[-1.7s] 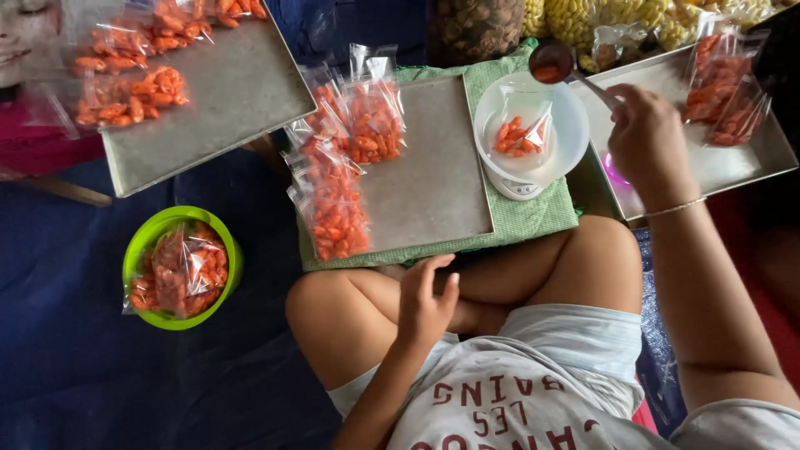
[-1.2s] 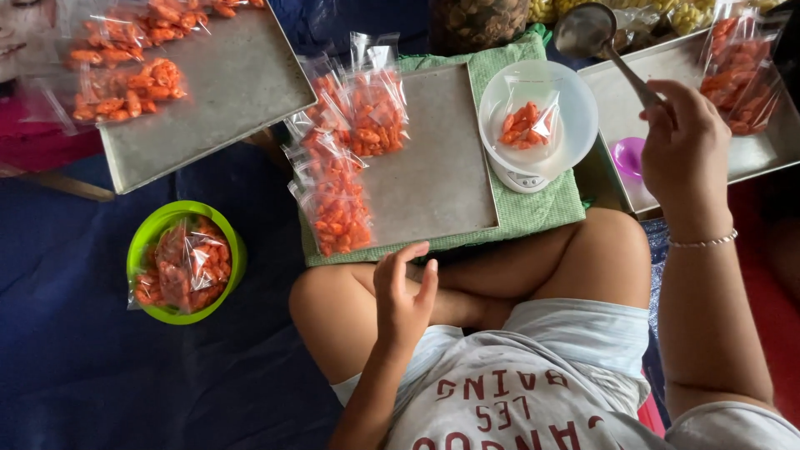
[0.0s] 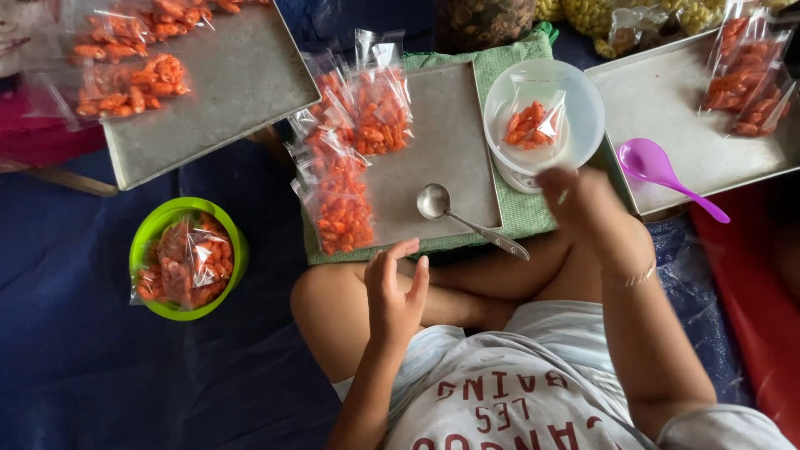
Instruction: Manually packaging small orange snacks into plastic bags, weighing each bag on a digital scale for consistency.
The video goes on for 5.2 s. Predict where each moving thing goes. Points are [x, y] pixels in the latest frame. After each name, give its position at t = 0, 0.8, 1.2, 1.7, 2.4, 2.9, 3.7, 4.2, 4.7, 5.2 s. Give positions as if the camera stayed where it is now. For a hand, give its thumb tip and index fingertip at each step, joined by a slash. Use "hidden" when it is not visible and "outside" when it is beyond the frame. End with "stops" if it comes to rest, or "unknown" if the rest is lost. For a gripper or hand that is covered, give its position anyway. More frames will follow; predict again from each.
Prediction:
clear bag of orange snacks: [531, 122] [535, 157] [480, 250] [469, 243] [455, 242] [461, 246] [152, 57] [191, 66] [168, 58] [177, 59]
left hand: [426, 259]/[418, 242] [446, 253]/[431, 228] [474, 228]/[467, 215] [433, 217]/[439, 197] [410, 226]/[422, 231] [464, 253]/[439, 205] [125, 52]/[120, 50] [149, 29]/[60, 36] [195, 96]/[193, 73] [95, 102]/[117, 88]
right hand: [548, 203]/[551, 185] [558, 179]/[556, 159] [508, 241]/[502, 216] [487, 227]/[485, 221] [477, 229]/[474, 229] [475, 229]/[476, 225] [523, 221]/[514, 207] stops

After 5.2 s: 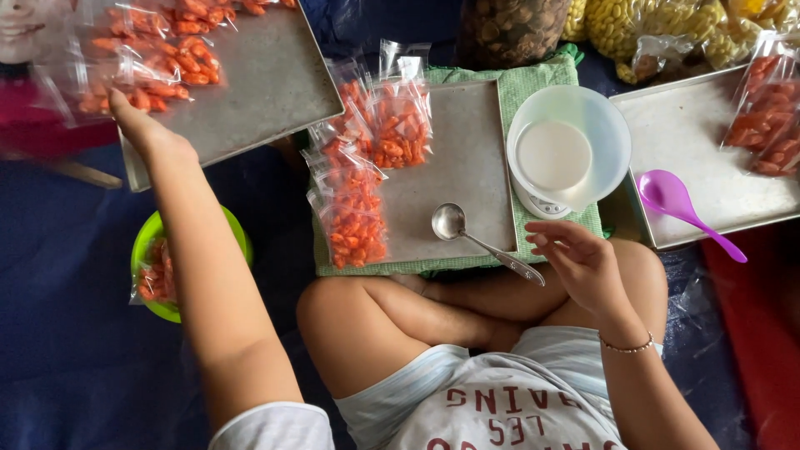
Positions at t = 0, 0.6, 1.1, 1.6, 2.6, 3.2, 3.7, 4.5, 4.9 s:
clear bag of orange snacks: [779, 150] [779, 150] [779, 150] [773, 131] [519, 228] [494, 272] [497, 279] [488, 273] [481, 265]
left hand: [109, 97]/[131, 82] [121, 65]/[103, 95] [258, 161]/[189, 139] [428, 292]/[404, 258] [522, 262]/[485, 207] [510, 291]/[501, 267] [500, 264]/[498, 254] [505, 271]/[490, 237] [499, 265]/[491, 243]
right hand: [539, 243]/[532, 228] [548, 244]/[541, 228] [675, 184]/[684, 166] [731, 147]/[730, 123] [510, 274]/[526, 226] [504, 270]/[519, 211] [503, 260]/[508, 252] [505, 256]/[515, 243] [494, 261]/[502, 247]

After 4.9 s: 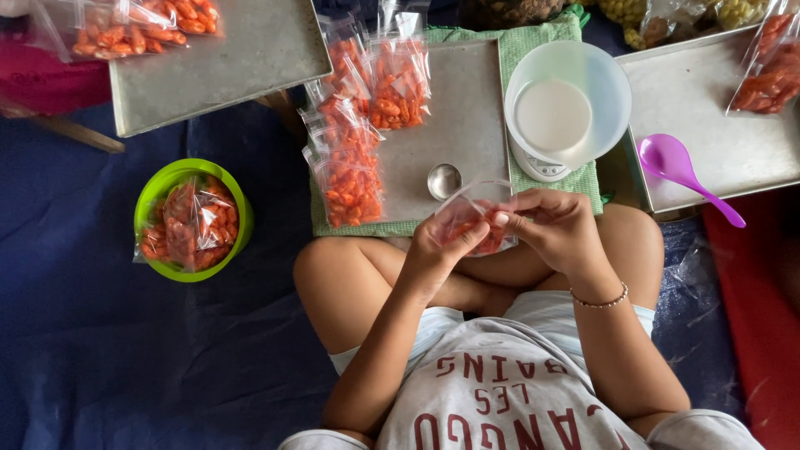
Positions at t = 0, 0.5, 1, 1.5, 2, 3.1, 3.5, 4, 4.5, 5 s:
clear bag of orange snacks: [478, 225] [483, 237] [502, 206] [564, 109] stops
left hand: [495, 226]/[489, 206] [493, 234]/[489, 232] [436, 201]/[446, 182] [451, 241]/[455, 220] [460, 239]/[468, 226] [457, 244]/[467, 232] [463, 253]/[469, 243] [473, 268]/[481, 261] stops
right hand: [491, 224]/[500, 210] [487, 225]/[491, 212] [518, 184]/[521, 182] [591, 88]/[632, 55] [684, 137]/[748, 104] [651, 133]/[683, 110] [628, 123]/[648, 100] [695, 171]/[701, 154] [686, 174]/[652, 188] [662, 138]/[665, 132]

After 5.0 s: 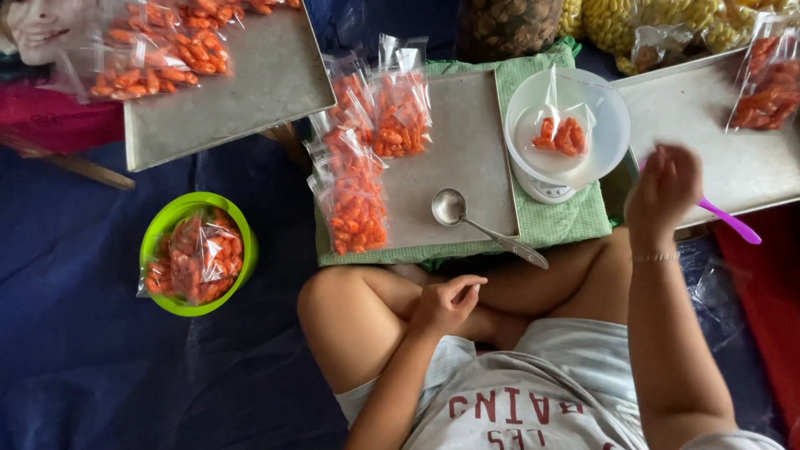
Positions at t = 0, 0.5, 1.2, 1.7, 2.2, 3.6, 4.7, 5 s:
clear bag of orange snacks: [560, 131] [558, 135] [471, 81] stops
clear bag of orange snacks: [762, 104] [762, 104] [762, 104] [762, 104] [762, 104] [761, 126] [496, 243] [491, 241]
left hand: [475, 292]/[481, 281] [477, 293]/[483, 283] [477, 289]/[482, 280] [480, 287]/[485, 279] [482, 290]/[489, 283] [498, 292]/[509, 286] [524, 285]/[496, 208] [515, 276]/[497, 226]
right hand: [657, 154]/[659, 148] [581, 120]/[586, 132] [498, 53]/[506, 66] [497, 58]/[508, 67] [582, 198]/[575, 185] [772, 142]/outside [517, 235]/[521, 221] [511, 241]/[512, 216]

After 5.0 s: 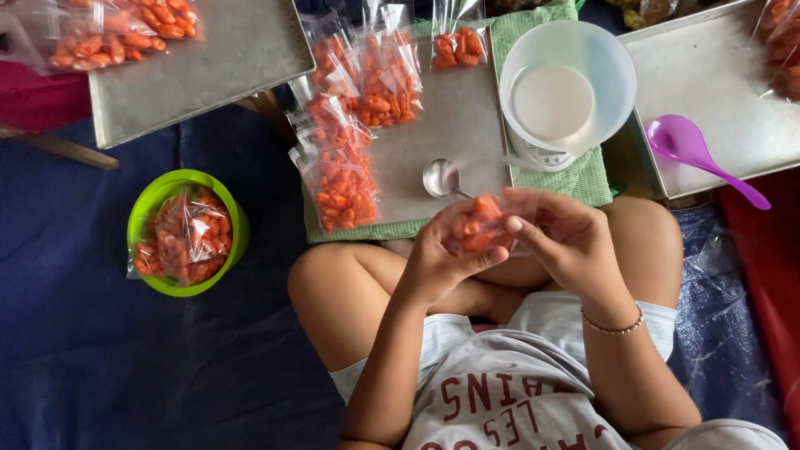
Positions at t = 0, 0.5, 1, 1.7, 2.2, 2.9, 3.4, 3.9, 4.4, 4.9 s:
clear bag of orange snacks: [480, 224] [485, 230] [494, 235] [498, 232] [491, 227] [560, 91] [563, 91] [563, 91] [563, 91] [586, 57]
left hand: [507, 260]/[488, 207] [518, 276]/[498, 199] [516, 260]/[504, 223] [512, 247]/[502, 217] [474, 207]/[478, 199] [452, 227]/[457, 211] [454, 222]/[453, 204] stops
right hand: [503, 223]/[504, 197] [499, 218]/[502, 204] [490, 216]/[507, 199] [518, 217]/[521, 185] [509, 211]/[515, 181] [584, 66]/[625, 27] [634, 77]/[718, 17] [653, 85]/[723, 28] [624, 81]/[651, 49] [626, 30]/[630, 30]

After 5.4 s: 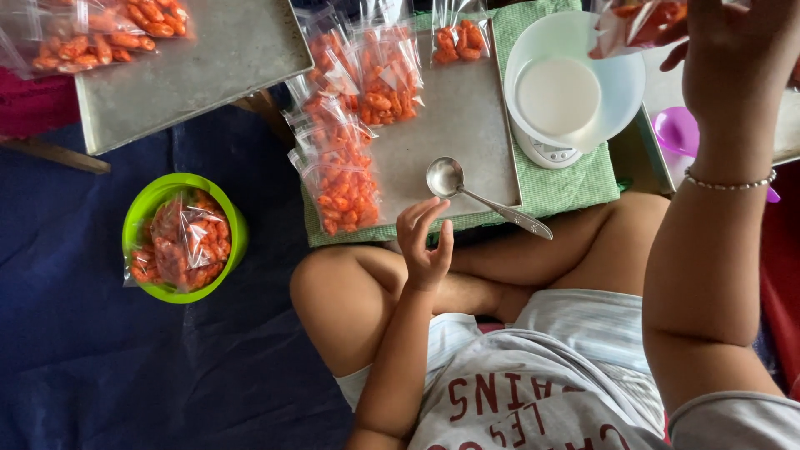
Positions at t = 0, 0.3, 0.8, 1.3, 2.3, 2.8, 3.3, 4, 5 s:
clear bag of orange snacks: [640, 25] [660, 30] [647, 39] [555, 87] [554, 86] [554, 86] [582, 36] [392, 125] [388, 122]
right hand: outside outside outside [595, 59]/[611, 37] [675, 83]/[729, 33] [621, 69]/[627, 50] [596, 27]/[594, 25] [412, 123]/[400, 106] [772, 57]/[781, 26]

